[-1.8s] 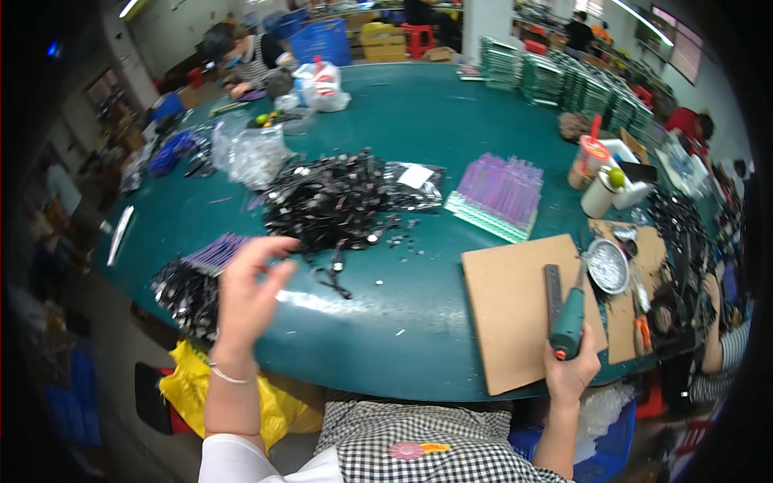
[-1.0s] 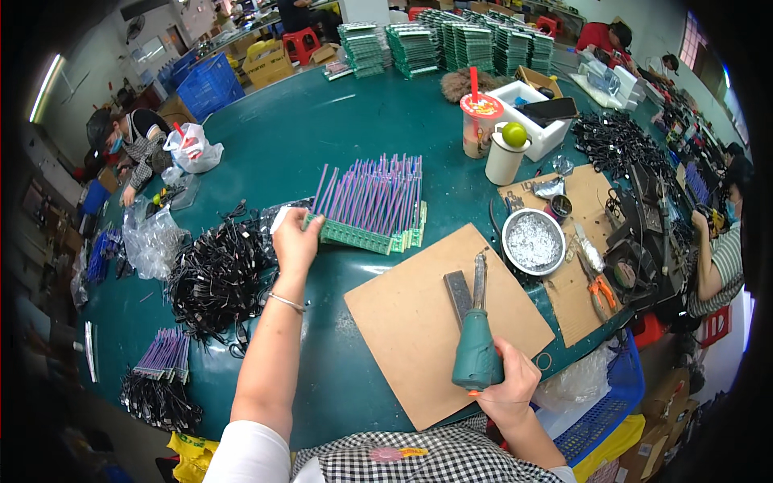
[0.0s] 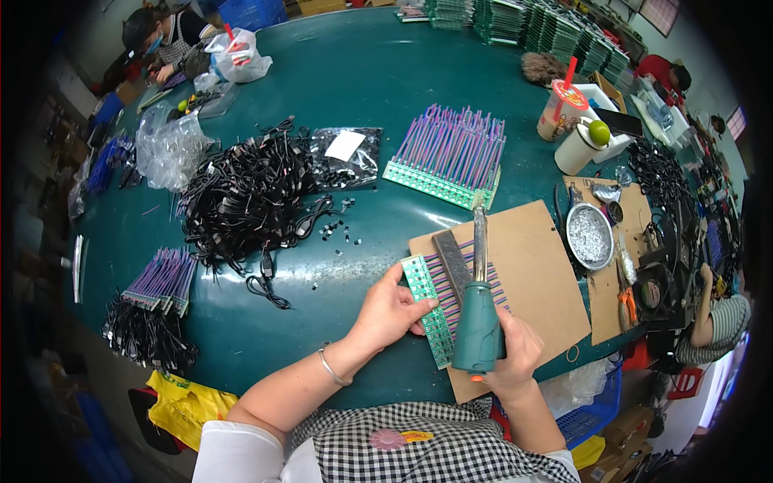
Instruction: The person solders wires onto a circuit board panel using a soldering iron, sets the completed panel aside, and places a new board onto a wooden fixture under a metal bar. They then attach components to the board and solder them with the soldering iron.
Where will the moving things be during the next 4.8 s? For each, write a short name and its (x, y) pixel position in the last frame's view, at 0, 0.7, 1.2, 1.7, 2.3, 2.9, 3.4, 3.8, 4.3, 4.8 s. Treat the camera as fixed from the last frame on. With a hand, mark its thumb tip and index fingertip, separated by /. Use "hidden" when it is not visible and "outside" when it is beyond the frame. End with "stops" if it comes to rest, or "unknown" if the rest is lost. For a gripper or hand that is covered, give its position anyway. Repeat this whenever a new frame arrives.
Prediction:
green soldering gun: (478, 321) (589, 283) (529, 270) (546, 264) (562, 288) (518, 289) (489, 299) (476, 306) (493, 293) (536, 302)
dark flat metal bar: (459, 275) (468, 300) stops
small black component: hidden (362, 245) hidden hidden hidden (442, 337) (443, 356) (441, 352) (423, 333) (403, 275)
left hand: (435, 302)/(420, 270) (362, 251)/(359, 241) (389, 273)/(385, 270) (410, 370)/(413, 361) (431, 397)/(431, 388) (430, 331)/(433, 325) (453, 366)/(447, 339) (449, 361)/(441, 341) (415, 325)/(419, 325) (397, 270)/(399, 274)
right hand: (463, 342)/(499, 308) (566, 319)/(584, 303) (493, 316)/(511, 276) (505, 310)/(524, 273) (521, 331)/(542, 294) (474, 338)/(493, 294) (452, 359)/(468, 308) (450, 351)/(458, 321) (455, 341)/(472, 305) (507, 346)/(523, 306)

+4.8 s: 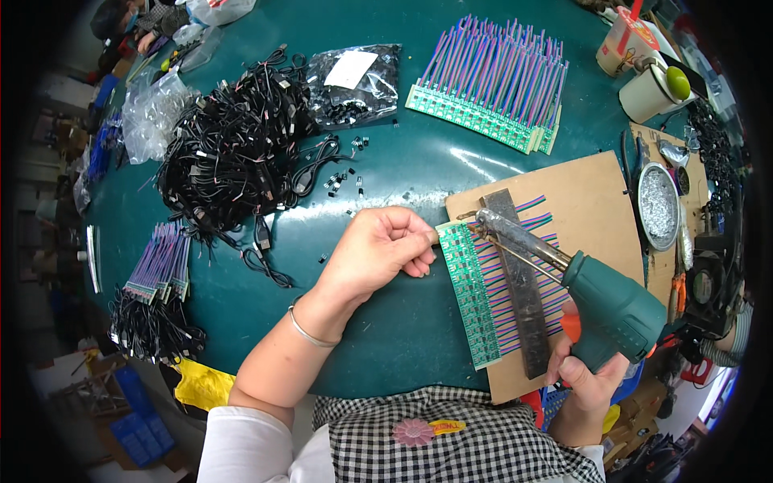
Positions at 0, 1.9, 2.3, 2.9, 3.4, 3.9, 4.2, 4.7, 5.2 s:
green soldering gun: (604, 302) (596, 302) (585, 294) (605, 301) (699, 293) (683, 291) (671, 289) (597, 289) (568, 288)
small black component: hidden hidden hidden hidden hidden hidden (366, 193) (461, 323) (491, 360)
right hand: (564, 360)/(586, 298) (553, 361)/(566, 327) (542, 356)/(561, 306) (559, 360)/(573, 317) (667, 315)/(678, 286) (639, 325)/(652, 287) (621, 338)/(635, 288) (531, 361)/(564, 292) (497, 369)/(526, 303)

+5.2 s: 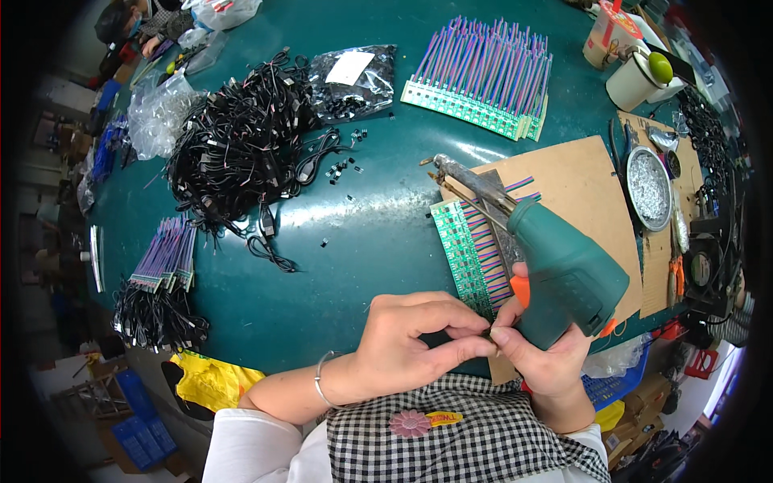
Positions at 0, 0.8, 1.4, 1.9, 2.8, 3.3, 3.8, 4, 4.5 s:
green soldering gun: (560, 258) (606, 277) (581, 283) (581, 284) (583, 284) (586, 281) (605, 280) (646, 276) (687, 274)
small black component: (489, 332) (435, 228) (435, 227) (435, 227) (434, 227) (435, 227) (436, 226) (436, 225) (428, 229)
left hand: (485, 347)/(482, 329) (431, 225)/(433, 232) stops
right hand: (495, 342)/(521, 274) (566, 339)/(582, 280) (545, 345)/(561, 297) (543, 344)/(558, 298) (546, 345)/(559, 303) (548, 345)/(562, 289) (563, 341)/(575, 290) (608, 330)/(610, 281) (655, 288)/(664, 269)

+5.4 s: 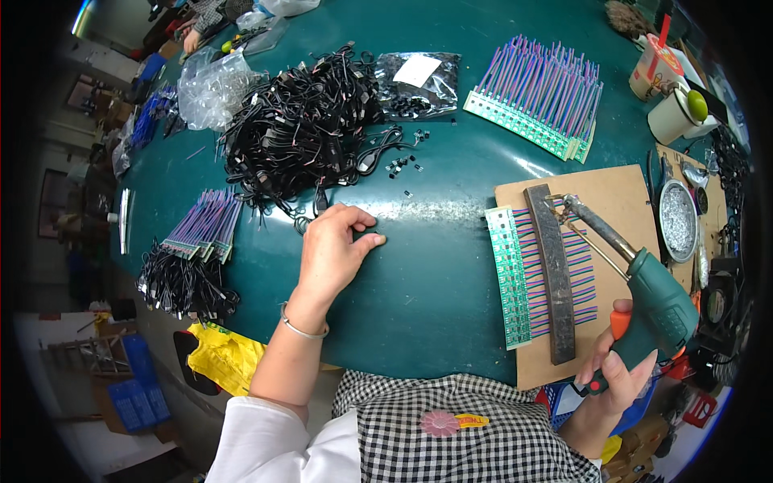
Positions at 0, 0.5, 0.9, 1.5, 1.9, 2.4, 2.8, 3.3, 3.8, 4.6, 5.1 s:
green soldering gun: (657, 299) (602, 283) (572, 283) (582, 284) (625, 295) (609, 315) (604, 312) (615, 309) (628, 311) (644, 303) (706, 305)
small black component: (374, 229) (495, 316) (522, 344) (521, 339) (488, 245) (487, 240) stops
left hand: (374, 238)/(369, 226) (484, 307)/(482, 283) (514, 345)/(507, 329) (506, 345)/(504, 338) (480, 242)/(481, 248) (482, 239)/(480, 246) (483, 239)/(479, 246) (483, 239)/(480, 247) (484, 238)/(481, 245) (484, 238)/(480, 245) (460, 231)/(462, 232)
right hand: (613, 352)/(625, 300) (545, 345)/(570, 300) (522, 351)/(533, 334) (524, 343)/(552, 288) (570, 351)/(594, 302) (568, 367)/(588, 319) (563, 368)/(579, 324) (573, 364)/(593, 314) (581, 365)/(597, 318) (605, 354)/(619, 307) (672, 317)/(682, 300)

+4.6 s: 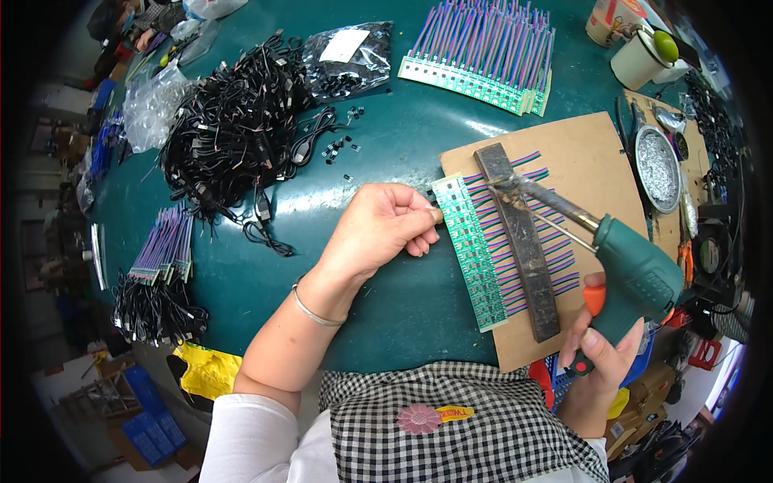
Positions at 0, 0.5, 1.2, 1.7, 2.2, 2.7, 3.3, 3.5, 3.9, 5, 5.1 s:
green soldering gun: (632, 266) (700, 258) (668, 259) (556, 251) (554, 249) (584, 256) (595, 295) (587, 292) (591, 298) (687, 272) (711, 276)
small black component: (347, 178) (347, 178) (347, 178) (493, 327) (491, 323) (452, 253) (443, 227) stops
left hand: (438, 213)/(435, 221) (409, 209)/(412, 211) (340, 183)/(335, 178) (487, 330)/(505, 302) (478, 335)/(473, 316) (446, 250)/(448, 256) (441, 227)/(438, 238) stops
right hand: (593, 328)/(603, 271) (664, 273)/(673, 254) (620, 312)/(633, 259) (501, 328)/(515, 307) (500, 324)/(519, 294) (519, 330)/(543, 268) (553, 355)/(571, 300) (546, 350)/(561, 306) (549, 357)/(564, 311) (641, 324)/(652, 271) (675, 311)/(684, 266)

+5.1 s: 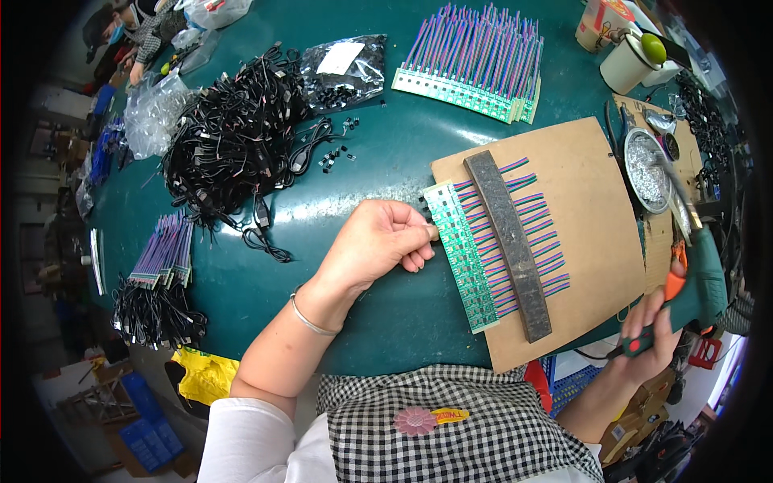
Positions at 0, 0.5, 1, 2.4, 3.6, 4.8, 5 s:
green soldering gun: (703, 272) (693, 259) (664, 262) (603, 289) (579, 307) (613, 296) (621, 294)
small black component: hidden (353, 159) (377, 188) (438, 244) stops
left hand: (434, 229)/(431, 241) (346, 164)/(346, 151) (370, 190)/(361, 184) (432, 243)/(435, 250) stops
right hand: (666, 308)/(675, 264) (653, 285)/(665, 257) (619, 313)/(630, 265) (549, 348)/(573, 289) (538, 361)/(550, 317) (574, 350)/(588, 298) (577, 352)/(590, 300)

